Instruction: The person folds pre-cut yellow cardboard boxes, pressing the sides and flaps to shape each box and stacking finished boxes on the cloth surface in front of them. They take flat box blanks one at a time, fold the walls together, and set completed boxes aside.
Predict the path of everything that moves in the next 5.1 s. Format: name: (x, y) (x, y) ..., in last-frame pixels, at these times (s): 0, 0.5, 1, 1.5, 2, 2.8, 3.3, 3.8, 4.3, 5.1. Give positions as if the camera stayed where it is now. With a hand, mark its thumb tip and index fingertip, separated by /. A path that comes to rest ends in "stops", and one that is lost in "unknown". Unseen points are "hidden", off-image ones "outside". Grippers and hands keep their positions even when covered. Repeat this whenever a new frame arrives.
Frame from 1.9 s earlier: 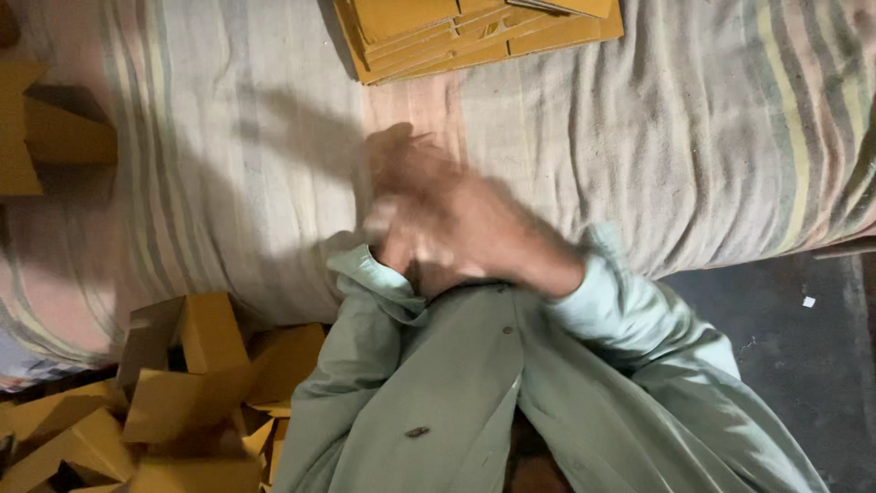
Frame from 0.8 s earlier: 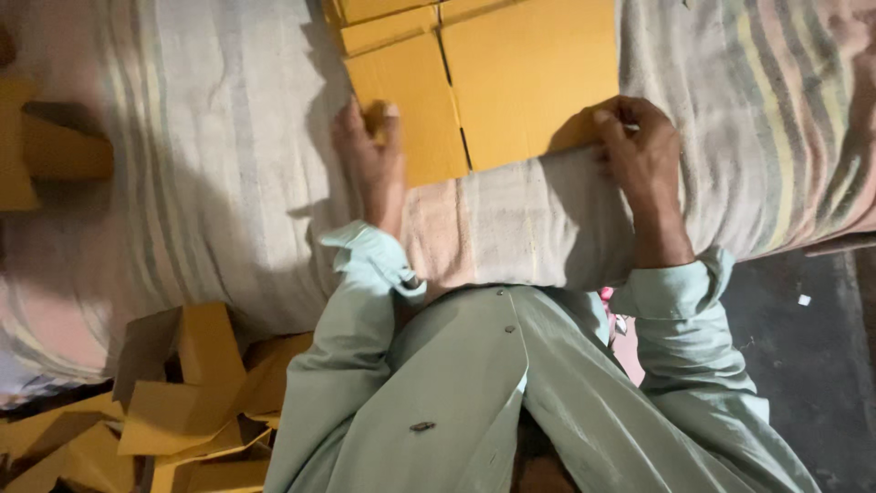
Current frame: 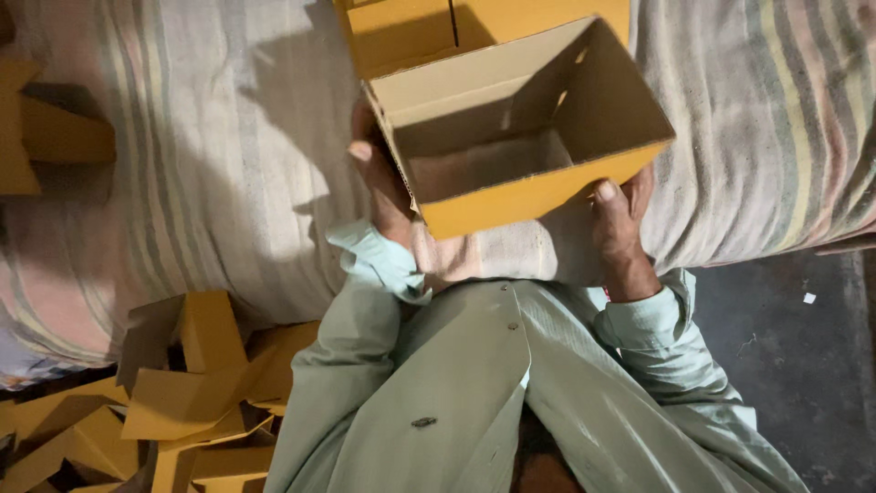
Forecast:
yellow cardboard box: (517, 130) (506, 190) (524, 134) (520, 150) (524, 152) (524, 163) (503, 166) (512, 165) (511, 169) (521, 162)
left hand: (355, 152)/(391, 95) (430, 253)/(385, 143) (463, 195)/(468, 141) (453, 153)/(444, 117) (442, 178)/(431, 104) (470, 126)/(456, 123) (462, 114)/(444, 126) (475, 109)/(452, 122) (490, 245)/(453, 134) (484, 214)/(490, 149)
right hand: (605, 188)/(615, 132) (568, 258)/(581, 174) (581, 179)/(566, 130) (603, 127)/(637, 73) (436, 192)/(447, 115) (544, 123)/(562, 82) (535, 104)/(556, 99) (551, 92)/(576, 94) (519, 211)/(544, 106) (523, 204)/(518, 149)

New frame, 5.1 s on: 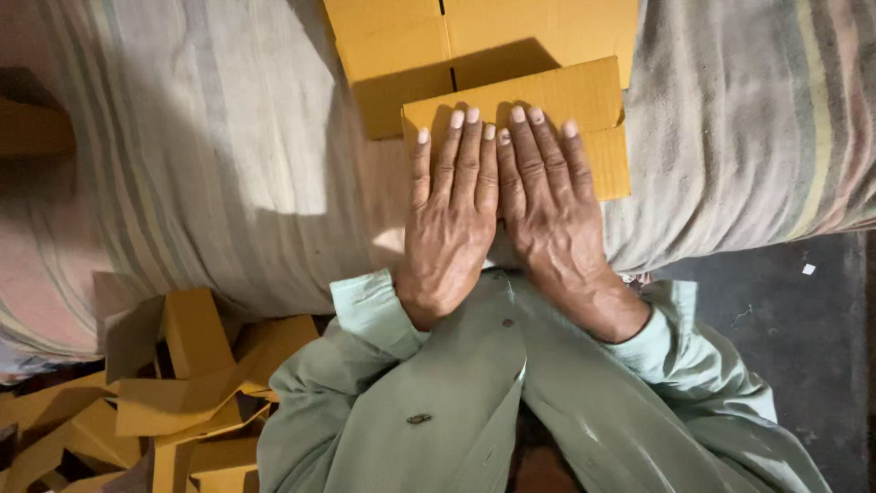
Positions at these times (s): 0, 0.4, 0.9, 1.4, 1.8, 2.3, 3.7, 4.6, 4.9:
left hand: (478, 197)/(484, 129) (502, 223)/(442, 129) (510, 201)/(459, 121) (462, 107)/(427, 59) (440, 109)/(406, 60) (448, 117)/(409, 61) (472, 105)/(462, 91) (474, 98)/(457, 102) (484, 103)/(466, 100)
right hand: (519, 187)/(514, 129) (537, 220)/(588, 124) (547, 193)/(586, 116) (536, 99)/(574, 31) (574, 81)/(608, 11) (565, 84)/(602, 11) (524, 72)/(554, 66) (539, 76)/(551, 74) (508, 96)/(532, 90)

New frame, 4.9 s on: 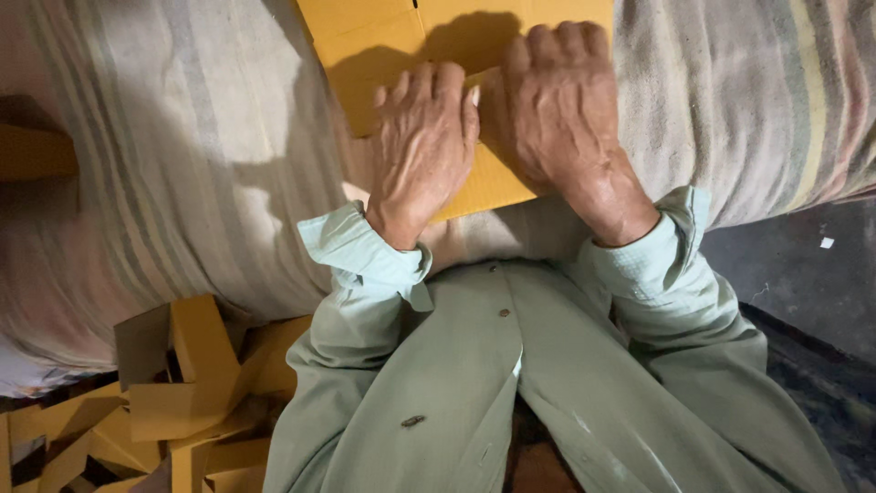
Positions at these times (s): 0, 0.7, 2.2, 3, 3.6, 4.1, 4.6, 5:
yellow cardboard box: (493, 137) (497, 136) (499, 130) (498, 167) (496, 165) (494, 171) (497, 173) (497, 179)
left hand: (469, 94)/(452, 92) (452, 188)/(472, 125) (405, 158)/(393, 106) (429, 191)/(398, 123) (470, 269)/(433, 184) (440, 185)/(391, 126) (409, 202)/(394, 136) (438, 194)/(398, 140)
right hand: (493, 85)/(517, 76) (488, 211)/(518, 85) (569, 124)/(588, 48) (578, 159)/(580, 87) (575, 237)/(557, 184) (559, 171)/(614, 100) (409, 210)/(405, 135) (538, 137)/(552, 87)

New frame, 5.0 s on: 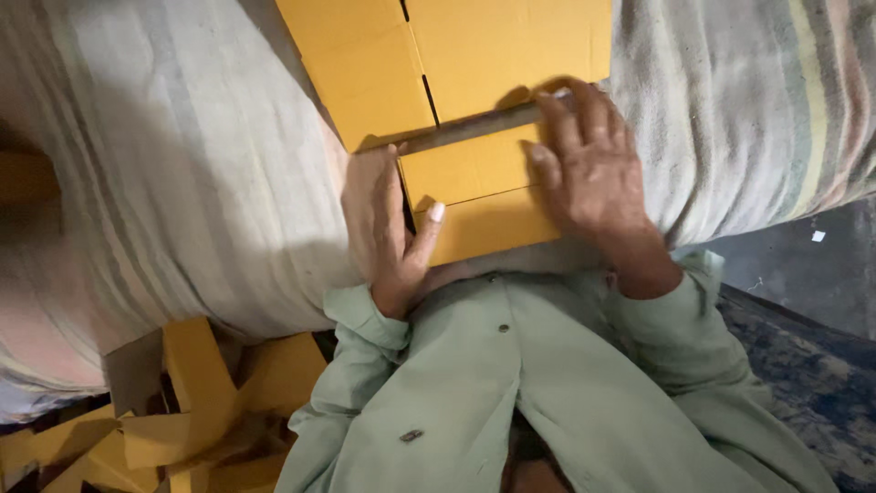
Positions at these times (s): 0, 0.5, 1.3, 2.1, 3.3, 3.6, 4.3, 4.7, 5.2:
yellow cardboard box: (495, 192) (499, 198) (505, 202) hidden (229, 487) stops
yellow cardboard box: (446, 41) (446, 41) (446, 41) (446, 41) (482, 113) (497, 71) (481, 97) (490, 92) (483, 103)
left hand: (435, 205)/(393, 151) (442, 168)/(423, 129) (446, 190)/(421, 138) (399, 164)/(386, 142) (468, 241)/(359, 138) (439, 189)/(332, 38) (424, 133)/(365, 60) (439, 146)/(388, 65) (401, 137)/(386, 65)
right hand: (534, 145)/(547, 94) (508, 164)/(540, 97) (574, 174)/(623, 103) (416, 202)/(413, 152) outside (691, 19)/outside (576, 64)/outside (517, 71)/outside (464, 73)/outside

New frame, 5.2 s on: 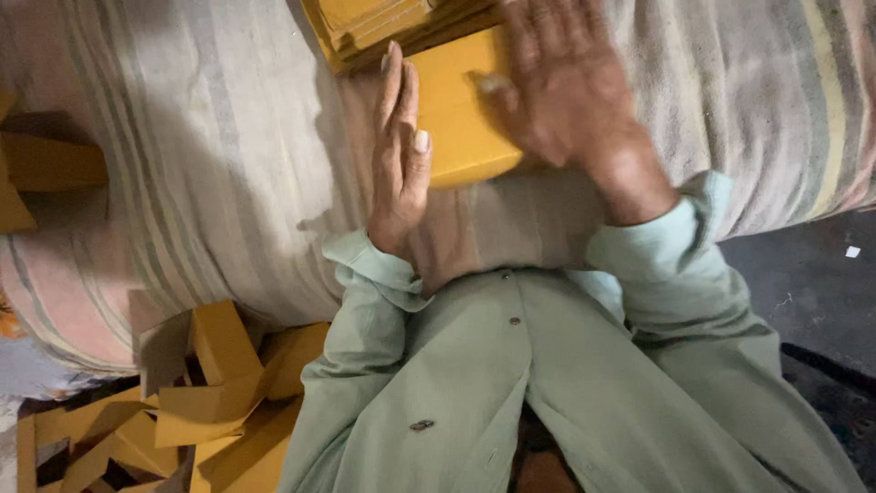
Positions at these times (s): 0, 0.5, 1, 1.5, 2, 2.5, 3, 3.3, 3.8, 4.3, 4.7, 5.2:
yellow cardboard box: (500, 103) (516, 89) (506, 100) (517, 98) (522, 95) (512, 97) stops
left hand: (420, 135)/(408, 68) (516, 72)/(498, 13) (451, 71)/(433, 50) (534, 61)/(515, 14) (542, 52)/(512, 2) (451, 68)/(445, 48) (467, 60)/(455, 50) (449, 63)/(441, 54) (483, 67)/(468, 15) (473, 183)/(438, 92) (471, 158)/(461, 90) (506, 172)/(468, 92)
right hand: (483, 76)/(512, 0) (554, 46)/outside (566, 55)/outside (570, 54)/(573, 4) (574, 43)/(579, 1) (467, 70)/(474, 43) (529, 55)/(547, 3) (480, 78)/(484, 26) (498, 127)/(498, 68) (570, 143)/(592, 49) (560, 119)/(557, 68) (507, 198)/(519, 101)

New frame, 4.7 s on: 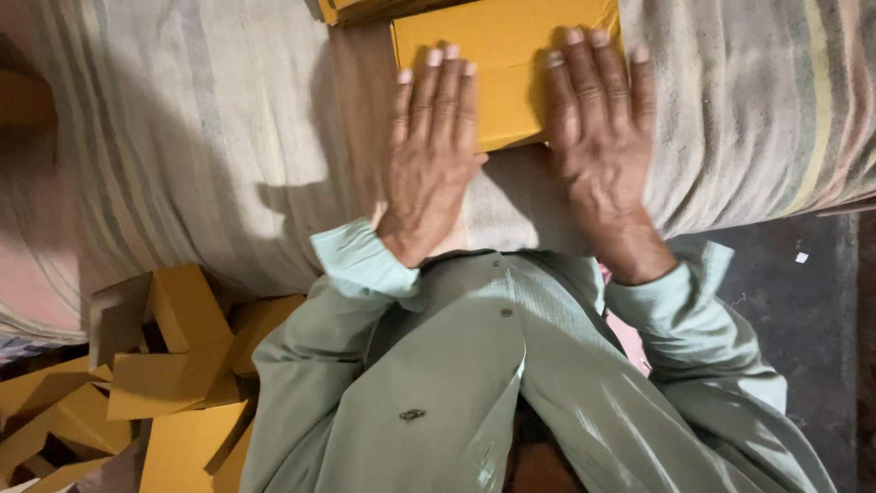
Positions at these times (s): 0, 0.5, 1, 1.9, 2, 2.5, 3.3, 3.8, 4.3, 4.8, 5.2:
yellow cardboard box: (509, 74) (510, 70) (510, 72) (491, 78) (489, 81) (492, 87) (489, 90) (499, 89) (500, 93) (504, 81) (499, 72)
left hand: (462, 136)/(459, 61) (499, 151)/(467, 62) (435, 72)/(386, 35) (437, 178)/(437, 105) (430, 163)/(436, 113) (436, 93)/(401, 36) (316, 101)/(355, 30) (410, 83)/(411, 44) (407, 86)/(423, 51) (508, 190)/(466, 87) (459, 148)/(427, 50)
right hand: (556, 101)/(558, 47) (499, 176)/(520, 75) (573, 54)/(582, 17) (582, 120)/(578, 97) (578, 99)/(572, 98) (574, 65)/(607, 5) (376, 109)/(381, 35) (441, 72)/(456, 51) (518, 15)/(529, 8) (485, 130)/(480, 56) (529, 142)/(570, 0)

